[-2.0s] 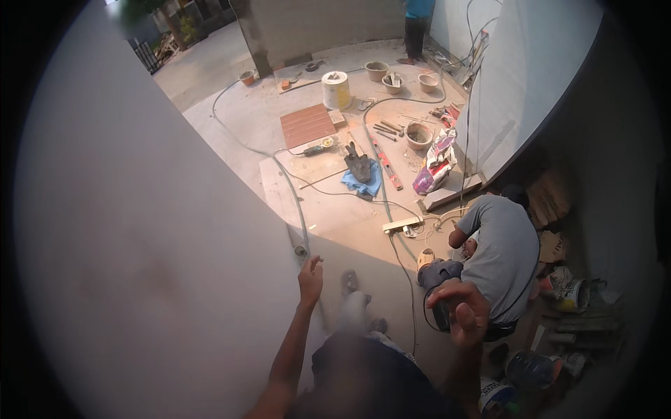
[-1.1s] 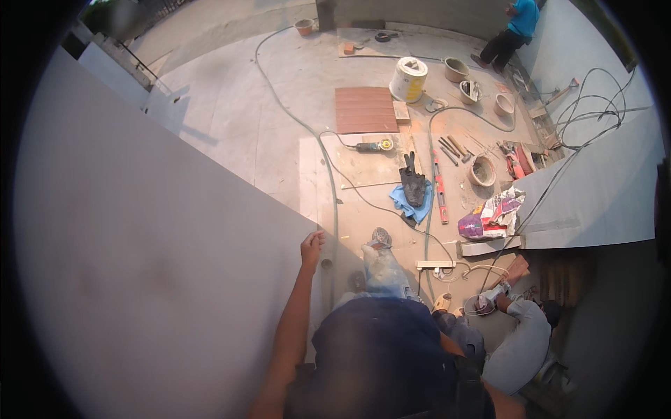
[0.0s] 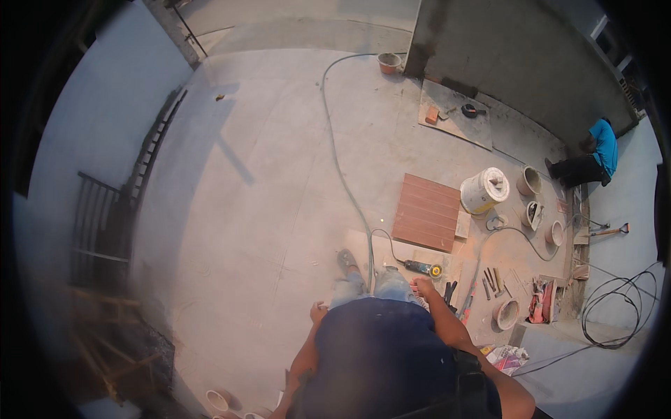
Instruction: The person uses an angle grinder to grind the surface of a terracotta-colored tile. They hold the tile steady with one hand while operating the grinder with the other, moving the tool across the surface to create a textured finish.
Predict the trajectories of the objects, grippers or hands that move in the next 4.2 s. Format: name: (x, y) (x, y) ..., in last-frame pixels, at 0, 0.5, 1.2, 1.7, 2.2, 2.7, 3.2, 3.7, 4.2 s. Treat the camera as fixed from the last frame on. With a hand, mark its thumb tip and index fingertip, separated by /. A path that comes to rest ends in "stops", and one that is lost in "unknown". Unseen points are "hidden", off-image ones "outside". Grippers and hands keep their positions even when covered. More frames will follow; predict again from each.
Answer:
left hand: (323, 301)/(324, 298) (305, 213)/(307, 215) (389, 112)/(390, 116) (422, 122)/(420, 128) (445, 123)/(443, 127) (422, 123)/(420, 127) (407, 164)/(407, 161) (409, 190)/(407, 192) (426, 201)/(434, 209)
right hand: (416, 280)/(414, 278) (397, 258)/(399, 261) (412, 204)/(410, 205) (378, 183)/(376, 187) (377, 173)/(373, 176) (380, 174)/(376, 179) (387, 179)/(385, 189) (395, 195)/(389, 200) (412, 269)/(416, 283)

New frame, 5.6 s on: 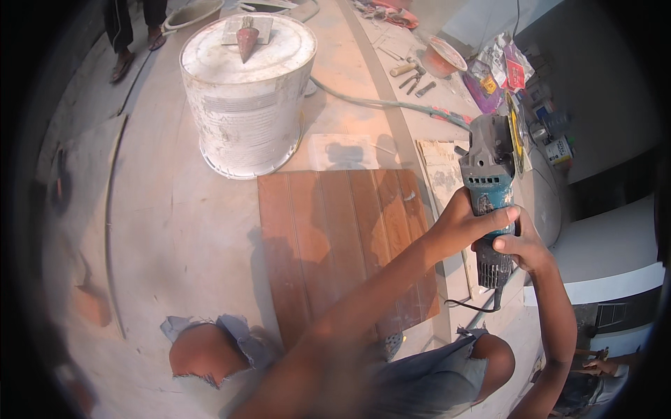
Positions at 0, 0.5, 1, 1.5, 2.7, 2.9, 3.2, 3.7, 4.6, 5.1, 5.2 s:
teal angle grinder with yellow disc: (492, 199) (500, 226) (486, 265) (479, 276) (477, 275) (474, 277) (473, 273) (473, 279) (469, 285) (465, 286) (463, 286)
left hand: (512, 210)/(508, 196) (486, 233)/(483, 214) (253, 211)/(230, 211) (265, 227)/(256, 221) (266, 227)/(255, 227) (267, 227)/(247, 229) (330, 220)/(304, 204) (431, 322)/(431, 291) (423, 329)/(424, 305) (424, 335)/(426, 304) (423, 335)/(426, 304)
right hand: (493, 242)/(479, 218) (487, 261)/(468, 233) (460, 286)/(458, 269) (453, 294)/(456, 281) (454, 296)/(455, 283) (451, 297)/(453, 283) (453, 289)/(448, 279) (453, 288)/(452, 276) (450, 295)/(452, 282) (444, 297)/(449, 281) (443, 295)/(448, 281)

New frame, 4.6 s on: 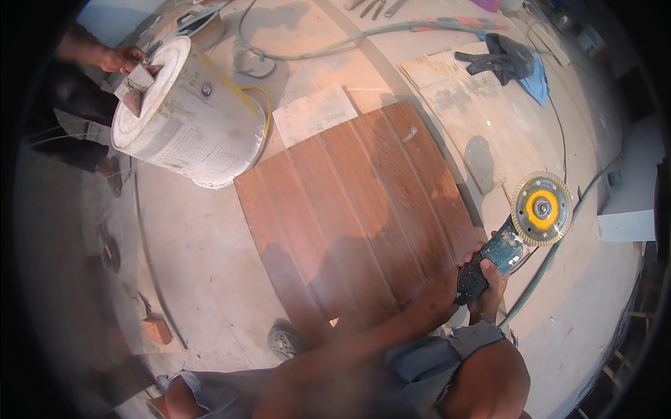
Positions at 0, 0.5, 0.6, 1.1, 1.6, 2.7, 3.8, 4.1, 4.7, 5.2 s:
teal angle grinder with yellow disc: (507, 244) (502, 246) (500, 246) (499, 251) (510, 199) (422, 121) (411, 129) stops
left hand: (456, 304)/(455, 273) (456, 312)/(456, 273) (456, 312)/(456, 272) (458, 310)/(457, 276) (483, 287)/(472, 248) (284, 172)/(235, 174) stops
right hand: (481, 262)/(489, 238) (471, 266)/(485, 238) (470, 264)/(483, 237) (469, 266)/(482, 242) (482, 227)/(483, 220) (420, 152)/(425, 145) (408, 157)/(416, 154) stops

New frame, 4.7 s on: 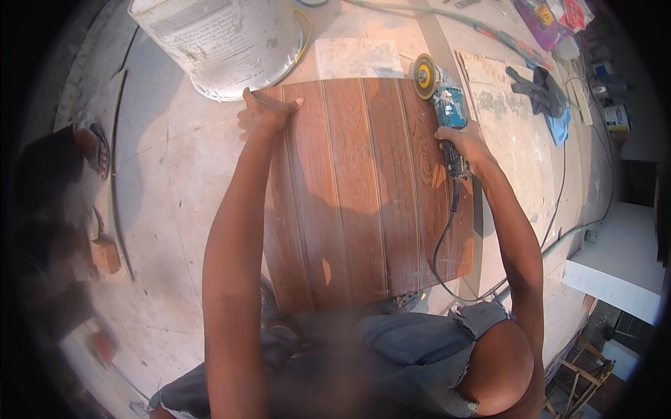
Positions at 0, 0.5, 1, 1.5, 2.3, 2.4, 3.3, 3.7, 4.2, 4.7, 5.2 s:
teal angle grinder with yellow disc: (449, 109) (449, 107) (449, 108) (449, 107) (449, 110) (448, 111) (448, 117) (449, 119) (450, 123) (450, 126) (451, 130)
right hand: (438, 133)/(444, 135) (438, 133)/(444, 133) (438, 133)/(443, 134) (437, 130)/(443, 131) (438, 135)/(444, 132) (439, 136)/(445, 132) (438, 142)/(444, 142) (439, 144)/(446, 147) (440, 148)/(446, 151) (440, 152)/(445, 155) (439, 158)/(444, 160)

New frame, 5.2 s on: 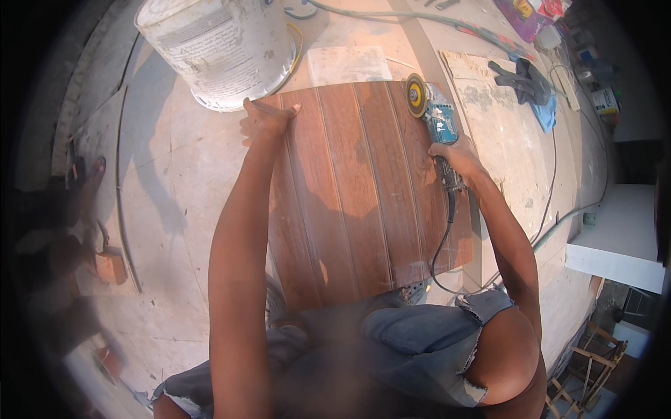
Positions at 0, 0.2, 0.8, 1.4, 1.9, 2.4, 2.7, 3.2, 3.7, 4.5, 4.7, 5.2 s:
teal angle grinder with yellow disc: (440, 125) (440, 126) (443, 132) (443, 134) (439, 124) (437, 112) (435, 108) (433, 103) (433, 98) (432, 98) (433, 101) (436, 109)
right hand: (432, 152)/(437, 154) (432, 152)/(437, 154) (435, 159)/(445, 149) (435, 161)/(439, 161) (433, 149)/(436, 148) (429, 136)/(437, 135) (427, 131)/(433, 129) (426, 127)/(431, 129) (425, 122)/(431, 123) (425, 122)/(430, 121) (426, 122)/(432, 119) (427, 134)/(435, 131)

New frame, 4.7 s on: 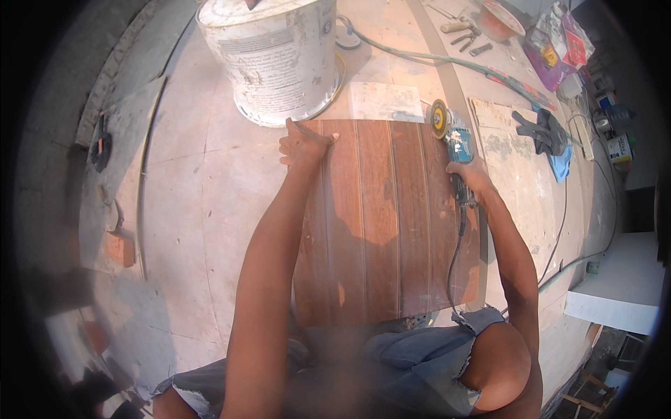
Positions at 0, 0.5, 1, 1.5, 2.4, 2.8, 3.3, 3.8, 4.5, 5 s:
teal angle grinder with yellow disc: (458, 146) (460, 153) (460, 159) (461, 165) (462, 173) (463, 175) (462, 173) (462, 164) (460, 153) (459, 149)
right hand: (449, 165)/(455, 163) (449, 177)/(457, 174) (450, 183)/(456, 180) (451, 188)/(457, 180) (452, 200)/(460, 187) (453, 200)/(462, 187) (453, 197)/(460, 188) (452, 186)/(457, 179) (451, 175)/(455, 173) (450, 171)/(454, 168)

